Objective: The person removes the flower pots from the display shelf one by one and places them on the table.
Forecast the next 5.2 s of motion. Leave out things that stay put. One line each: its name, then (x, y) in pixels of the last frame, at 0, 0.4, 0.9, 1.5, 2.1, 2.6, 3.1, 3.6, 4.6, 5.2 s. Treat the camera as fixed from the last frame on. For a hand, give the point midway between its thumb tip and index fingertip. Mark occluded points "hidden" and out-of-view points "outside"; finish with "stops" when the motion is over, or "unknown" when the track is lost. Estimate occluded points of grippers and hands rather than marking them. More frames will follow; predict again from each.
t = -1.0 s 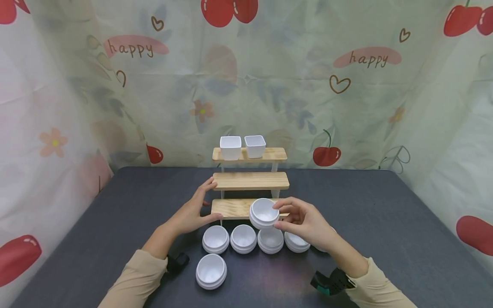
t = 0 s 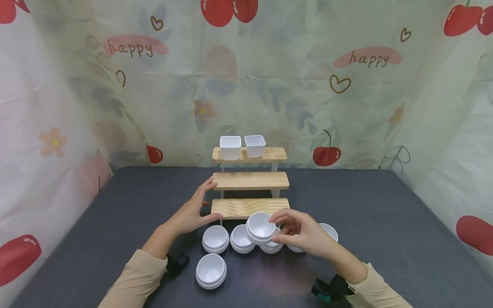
round white flower pot: (260, 228) (259, 234) (258, 240) (255, 245) (253, 251) (251, 255) (250, 258) (249, 261) (245, 266) (245, 268)
right hand: (271, 228) (269, 233) (269, 238) (266, 242) (264, 249) (262, 252) (262, 255) (260, 258) (256, 263) (255, 266)

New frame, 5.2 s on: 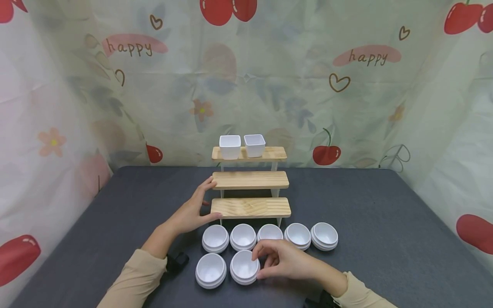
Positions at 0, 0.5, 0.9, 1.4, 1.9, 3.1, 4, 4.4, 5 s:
right hand: (255, 265) (255, 265) (257, 258) (260, 232) (265, 196) (263, 145) stops

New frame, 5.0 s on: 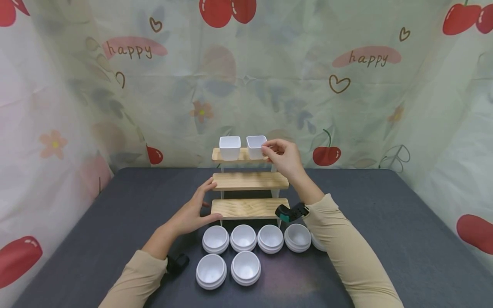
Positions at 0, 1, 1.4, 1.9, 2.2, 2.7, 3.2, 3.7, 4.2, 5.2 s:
square white flower pot: (257, 147) (259, 157) (261, 160) (262, 164) (263, 166) (265, 172) (267, 177) (269, 183) (271, 190) (273, 202)
right hand: (261, 148) (265, 158) (268, 161) (268, 166) (269, 169) (272, 174) (273, 181) (275, 188) (277, 195) (280, 208)

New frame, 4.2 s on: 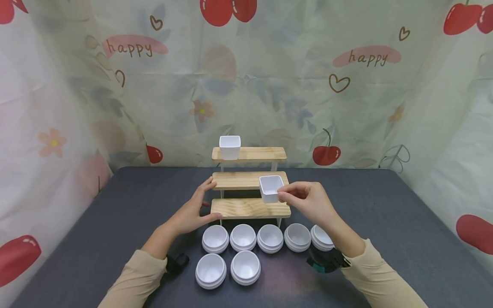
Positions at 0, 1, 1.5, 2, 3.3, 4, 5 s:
square white flower pot: (272, 188) (274, 200) (276, 208) (278, 215) (279, 231) (278, 243) (277, 257)
right hand: (277, 193) (280, 207) (283, 215) (285, 221) (287, 236) (288, 246) (286, 258)

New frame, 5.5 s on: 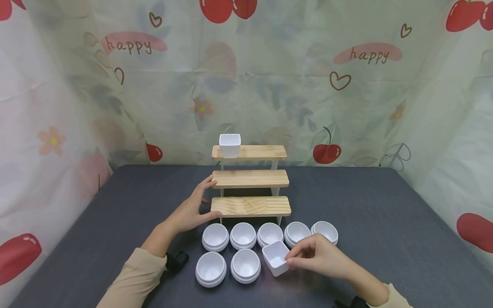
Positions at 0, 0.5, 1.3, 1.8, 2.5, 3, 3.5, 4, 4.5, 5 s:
right hand: (287, 259) (286, 261) (285, 268) (283, 270) (284, 260) (286, 238) (281, 211) (272, 192) (259, 172) (248, 155)

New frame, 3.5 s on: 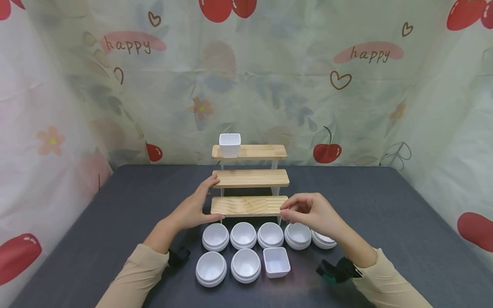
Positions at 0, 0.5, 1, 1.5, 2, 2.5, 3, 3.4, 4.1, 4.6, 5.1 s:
square white flower pot: (230, 145) (230, 145) (230, 145) (230, 145) (230, 145) (230, 145) (230, 146) (231, 144) (238, 146) (244, 148) (248, 151)
right hand: (281, 211) (272, 192) (259, 172) (248, 155) (239, 146) (236, 146) (236, 146) (238, 146) (245, 147) (250, 149) (254, 152)

